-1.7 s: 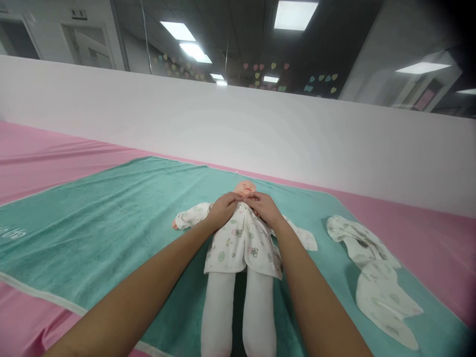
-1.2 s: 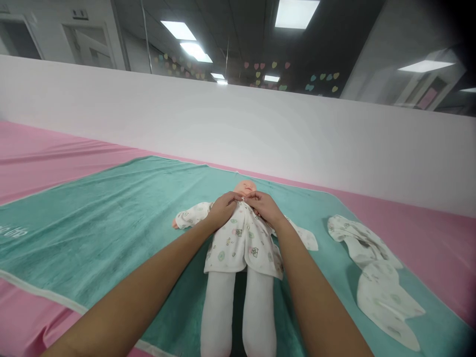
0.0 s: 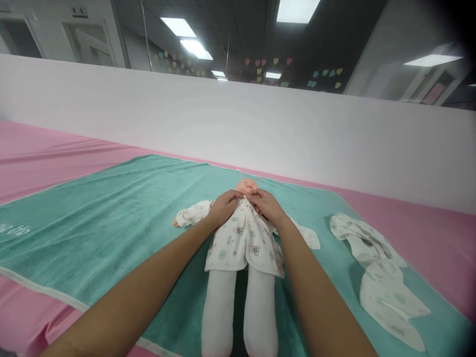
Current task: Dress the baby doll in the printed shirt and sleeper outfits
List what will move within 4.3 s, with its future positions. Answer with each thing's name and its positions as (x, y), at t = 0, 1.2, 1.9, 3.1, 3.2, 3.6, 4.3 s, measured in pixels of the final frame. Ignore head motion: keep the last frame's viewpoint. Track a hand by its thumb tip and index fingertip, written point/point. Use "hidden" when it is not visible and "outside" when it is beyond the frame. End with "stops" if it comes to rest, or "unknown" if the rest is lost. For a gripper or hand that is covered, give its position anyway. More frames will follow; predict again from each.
right hand: (248, 196)/(248, 199) (252, 194)/(252, 197) (242, 200)/(253, 206) (245, 202)/(248, 213) (243, 202)/(249, 215) (242, 204)/(249, 215) (239, 204)/(249, 216)

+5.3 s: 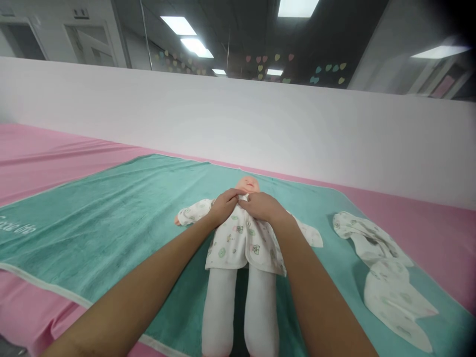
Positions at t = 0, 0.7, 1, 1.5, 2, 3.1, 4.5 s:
right hand: (242, 201)/(251, 213) (243, 198)/(252, 211) (242, 198)/(253, 210) (242, 198)/(253, 209) (243, 198)/(254, 208) (246, 198)/(256, 206) (245, 195)/(258, 204)

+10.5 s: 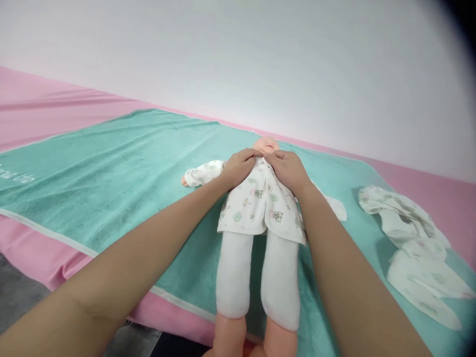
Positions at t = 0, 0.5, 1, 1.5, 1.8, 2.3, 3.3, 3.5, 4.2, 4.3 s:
left hand: (252, 159)/(264, 157) (252, 159)/(264, 157) (253, 159)/(264, 157) (252, 159)/(265, 158) (252, 159)/(265, 158) (252, 159)/(265, 158) (252, 160)/(265, 159) (252, 160)/(265, 159) (245, 160)/(250, 159) (239, 163)/(241, 162)
right hand: (268, 156)/(280, 166) (269, 157)/(281, 167) (270, 157)/(282, 166) (269, 157)/(281, 167) (270, 157)/(281, 167) (270, 157)/(282, 167) (270, 158)/(278, 168) (271, 158)/(277, 168) (290, 163)/(290, 171) (295, 170)/(293, 175)

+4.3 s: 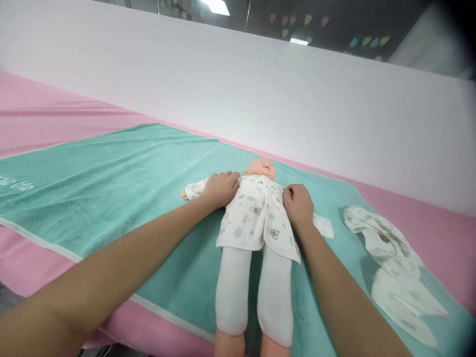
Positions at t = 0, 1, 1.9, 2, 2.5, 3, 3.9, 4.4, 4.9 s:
white printed baby shirt: (259, 211) (262, 213) (267, 211) (270, 213) (258, 208) (264, 210) stops
white printed baby pants: (393, 266) (393, 266) (393, 266) (393, 266) (393, 266) (409, 271) hidden outside outside
left hand: (238, 182)/(239, 180) (201, 167)/(192, 175) (241, 188)/(244, 186) (252, 199)/(263, 193) (244, 199)/(255, 191) (243, 199)/(254, 191) unknown
right hand: (289, 190)/(286, 194) (340, 211)/(339, 221) (347, 200)/(342, 204) (290, 186)/(288, 187) (296, 188)/(295, 191) (451, 331)/(455, 346) unknown

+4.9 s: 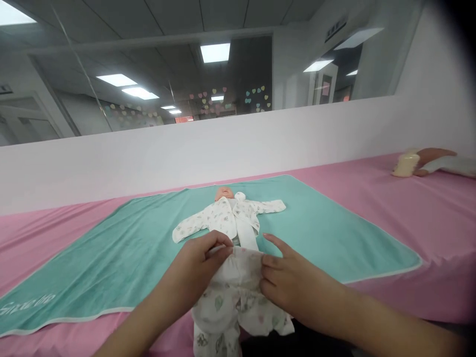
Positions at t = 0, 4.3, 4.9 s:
white printed baby pants: (238, 293) (269, 297) (272, 268)
left hand: (233, 250)/(234, 256) (258, 308)/(255, 275) (255, 262)/(254, 255)
right hand: (269, 293)/(268, 300) (266, 332)/(262, 326) (274, 255)/(270, 252)

